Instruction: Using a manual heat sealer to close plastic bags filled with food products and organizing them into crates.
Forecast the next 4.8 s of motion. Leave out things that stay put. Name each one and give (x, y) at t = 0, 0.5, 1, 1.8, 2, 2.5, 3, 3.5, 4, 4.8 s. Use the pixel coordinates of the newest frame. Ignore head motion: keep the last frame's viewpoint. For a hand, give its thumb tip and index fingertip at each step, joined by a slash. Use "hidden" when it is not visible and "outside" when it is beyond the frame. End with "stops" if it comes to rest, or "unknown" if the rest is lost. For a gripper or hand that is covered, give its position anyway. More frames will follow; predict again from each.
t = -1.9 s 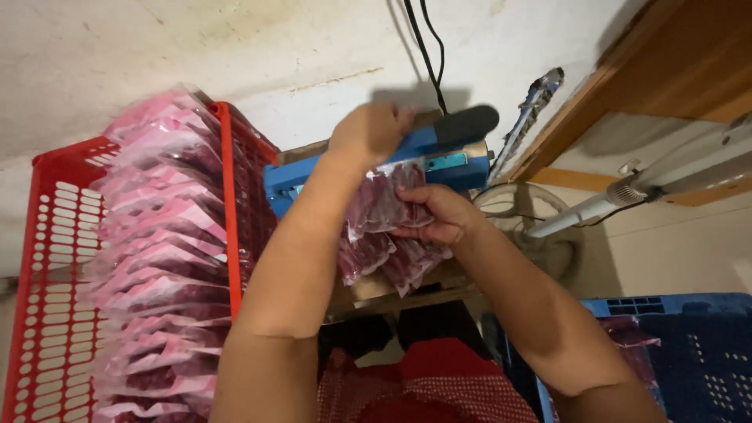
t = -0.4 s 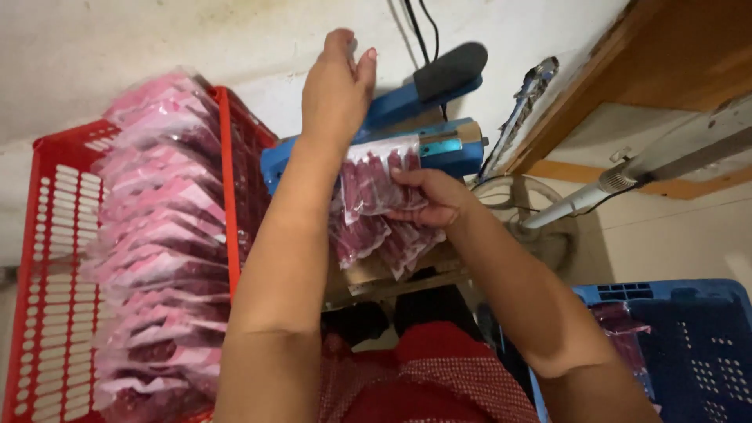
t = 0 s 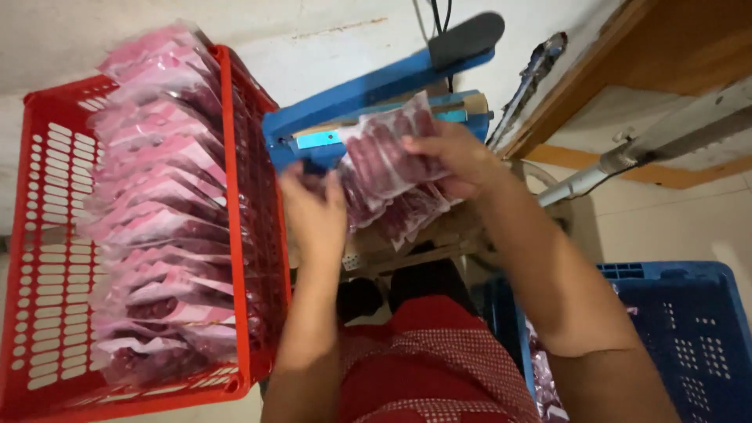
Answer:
pink sausage bag: (392, 150) (415, 188) (420, 206) hidden hidden hidden hidden hidden hidden hidden
small stack of sausage bags: (378, 211) (356, 208) (365, 226) (578, 344) hidden hidden hidden hidden hidden hidden
bunch of pink sausage bags: hidden hidden hidden hidden hidden (122, 350) (123, 346) (138, 330) (154, 330) (123, 343)
left hand: (332, 170)/(297, 163) (349, 204)/(340, 203) (349, 200)/(356, 200) (580, 377)/(586, 354) outside/(482, 402) (87, 357)/(85, 310) (141, 359)/(134, 303) (177, 331)/(147, 273) (195, 328)/(170, 297) (152, 328)/(137, 327)
right hand: (398, 144)/(401, 130) (420, 189)/(440, 164) (414, 213)/(436, 178) (654, 368)/(641, 324) (572, 328)/(562, 290) (478, 309)/(465, 275) (449, 312)/(443, 285) (437, 315)/(435, 291) (455, 308)/(449, 286) (446, 308)/(441, 288)

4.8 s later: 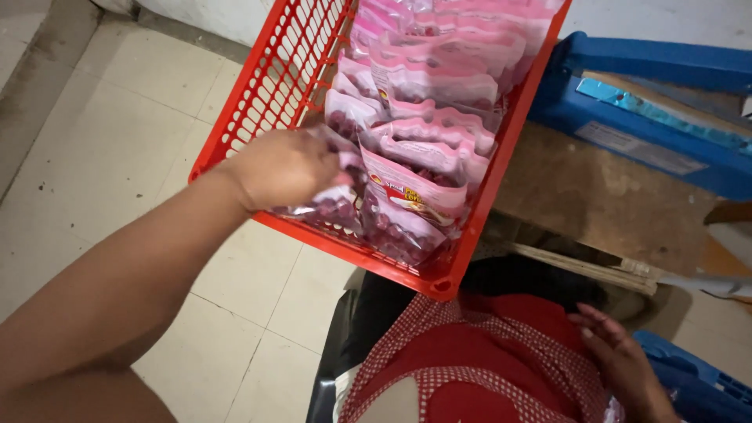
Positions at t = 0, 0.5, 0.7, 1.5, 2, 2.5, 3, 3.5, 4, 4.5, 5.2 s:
bunch of pink sausage bags: (327, 182) (281, 106) (283, 86) (598, 188) (551, 149) (551, 150) (553, 140) stops
pink sausage bag: hidden (317, 189) (317, 189) (317, 189) (317, 189) (330, 199) (316, 185) (319, 84) (727, 179) (708, 205) (716, 246)
left hand: (349, 184)/(327, 173) (290, 54)/(250, 66) (295, 8)/(241, 23) (656, 170)/(617, 155) (583, 68)/(569, 40) (304, 206)/(318, 192) (305, 183)/(283, 187) (335, 99)/(352, 29) outside (717, 191)/(702, 181) outside
right hand: (585, 330)/(580, 306) (578, 303)/(574, 273) (539, 293)/(543, 256) (582, 208)/(665, 166) (546, 188)/(591, 152) (550, 200)/(602, 158) (573, 235)/(610, 204) (571, 235)/(584, 172) outside outside outside

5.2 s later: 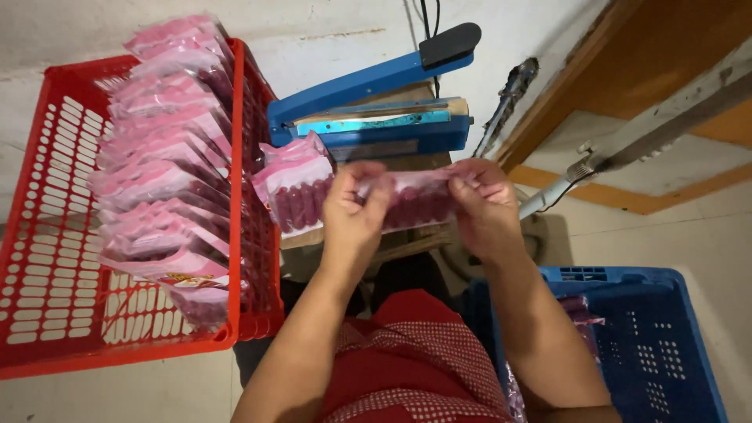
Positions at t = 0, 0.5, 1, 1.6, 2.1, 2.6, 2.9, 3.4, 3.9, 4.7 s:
blue heat sealer with lever arm: (370, 94) (370, 94) (370, 94) (370, 94) (382, 104) (378, 122) (379, 115) (381, 101) (378, 118) (378, 98)
pink sausage bag: (414, 197) (427, 186) (425, 168) (384, 107) (381, 117) (385, 120) (383, 124) (380, 118) stops
left hand: (394, 185)/(377, 161) (396, 180)/(391, 176) (403, 164)/(401, 165) (341, 98)/(326, 91) (402, 41)/(387, 59) (398, 67)/(390, 88) (405, 67)/(390, 84) (405, 45)/(388, 71) (398, 65)/(391, 84) outside/(358, 21)
right hand: (452, 180)/(453, 168) (500, 181)/(486, 129) (427, 190)/(427, 168) (395, 131)/(391, 136) (390, 133)/(376, 135) (391, 138)/(380, 139) (379, 136)/(381, 141) (381, 142)/(377, 140) stops

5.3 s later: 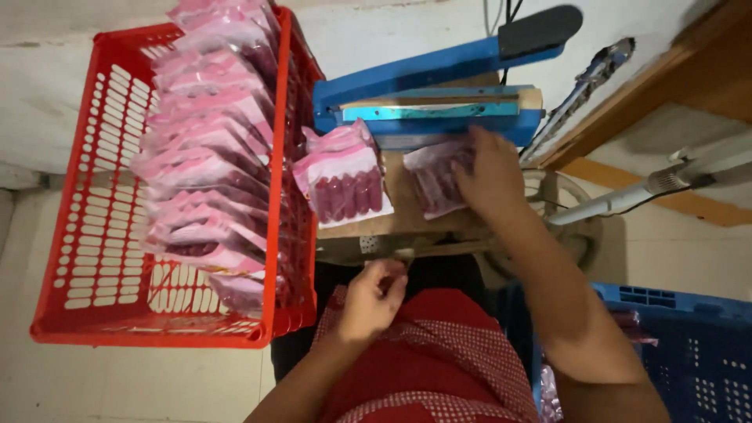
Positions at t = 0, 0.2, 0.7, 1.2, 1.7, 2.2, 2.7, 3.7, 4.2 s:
blue heat sealer with lever arm: (432, 85) (432, 85) (432, 85) (432, 85) (432, 85) (432, 85) (432, 85) (431, 93) (440, 66)
pink sausage bag: (345, 188) (345, 188) (357, 185) (422, 204) (459, 197) (430, 126) (424, 119) (433, 126) (431, 117)
left hand: (406, 275)/(403, 264) (396, 278)/(394, 266) (360, 235)/(332, 220) (398, 196)/(386, 190) (422, 169)/(426, 172) (393, 116)/(385, 109) outside (468, 46)/(449, 67) (465, 17)/(450, 26)
right hand: (449, 162)/(463, 128) (391, 158)/(395, 145) (384, 154)/(384, 152) (454, 219)/(436, 174) (458, 204)/(458, 190) (434, 129)/(432, 125) (431, 124)/(426, 119) (431, 125)/(426, 126) (432, 130)/(428, 123)

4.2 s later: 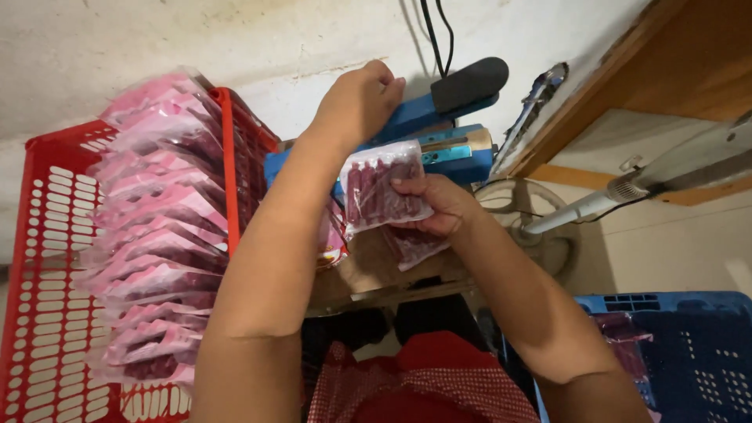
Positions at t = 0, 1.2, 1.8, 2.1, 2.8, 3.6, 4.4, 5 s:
pink sausage bag: (385, 186) (386, 194) (376, 203) (399, 245) (416, 239) stops
pink sausage bag: (291, 260) (291, 260) (291, 260) (291, 260) (290, 268) (378, 289) (437, 249) (388, 185)
left hand: (402, 82)/(390, 88) (374, 55)/(392, 87) (346, 208)/(340, 203) (384, 330)/(380, 319) (351, 317)/(330, 300) (376, 282)/(358, 262) (404, 226)/(402, 226) (331, 178)/(318, 180)
right hand: (392, 187)/(387, 179) (391, 192)/(383, 181) (377, 206)/(383, 184) (417, 218)/(422, 177) (323, 240)/(328, 237) (396, 253)/(398, 243) (422, 286)/(413, 233) (394, 191)/(391, 185)

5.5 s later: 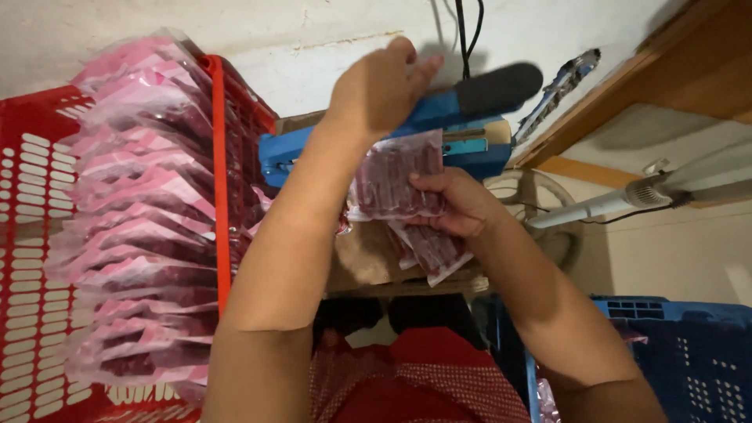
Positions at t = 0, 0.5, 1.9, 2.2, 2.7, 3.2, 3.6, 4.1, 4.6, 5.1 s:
blue heat sealer with lever arm: (394, 123) (392, 143) (390, 140) (387, 121) stops
pink sausage bag: (398, 176) (399, 179) (401, 185) (401, 186) (386, 209) (397, 264) (406, 298) (406, 298) (406, 298) hidden
pink sausage bag: (281, 247) (281, 247) (281, 247) (281, 247) (281, 247) (281, 247) (306, 241) (337, 332) (382, 306) (388, 330)
left hand: (434, 58)/(410, 74) (430, 91)/(413, 110) (431, 69)/(412, 97) (394, 24)/(396, 68) (308, 165)/(299, 162) (317, 253)/(268, 249) (313, 224)/(284, 229) (323, 250)/(317, 247) (307, 264)/(324, 210) (398, 266)/(378, 240)
right hand: (411, 181)/(400, 171) (409, 181)/(399, 175) (405, 181)/(397, 173) (402, 181)/(397, 173) (383, 187)/(387, 171) (428, 216)/(443, 173) (381, 244)/(379, 213) (429, 246)/(419, 217) (399, 253)/(407, 213) (429, 297)/(420, 229)

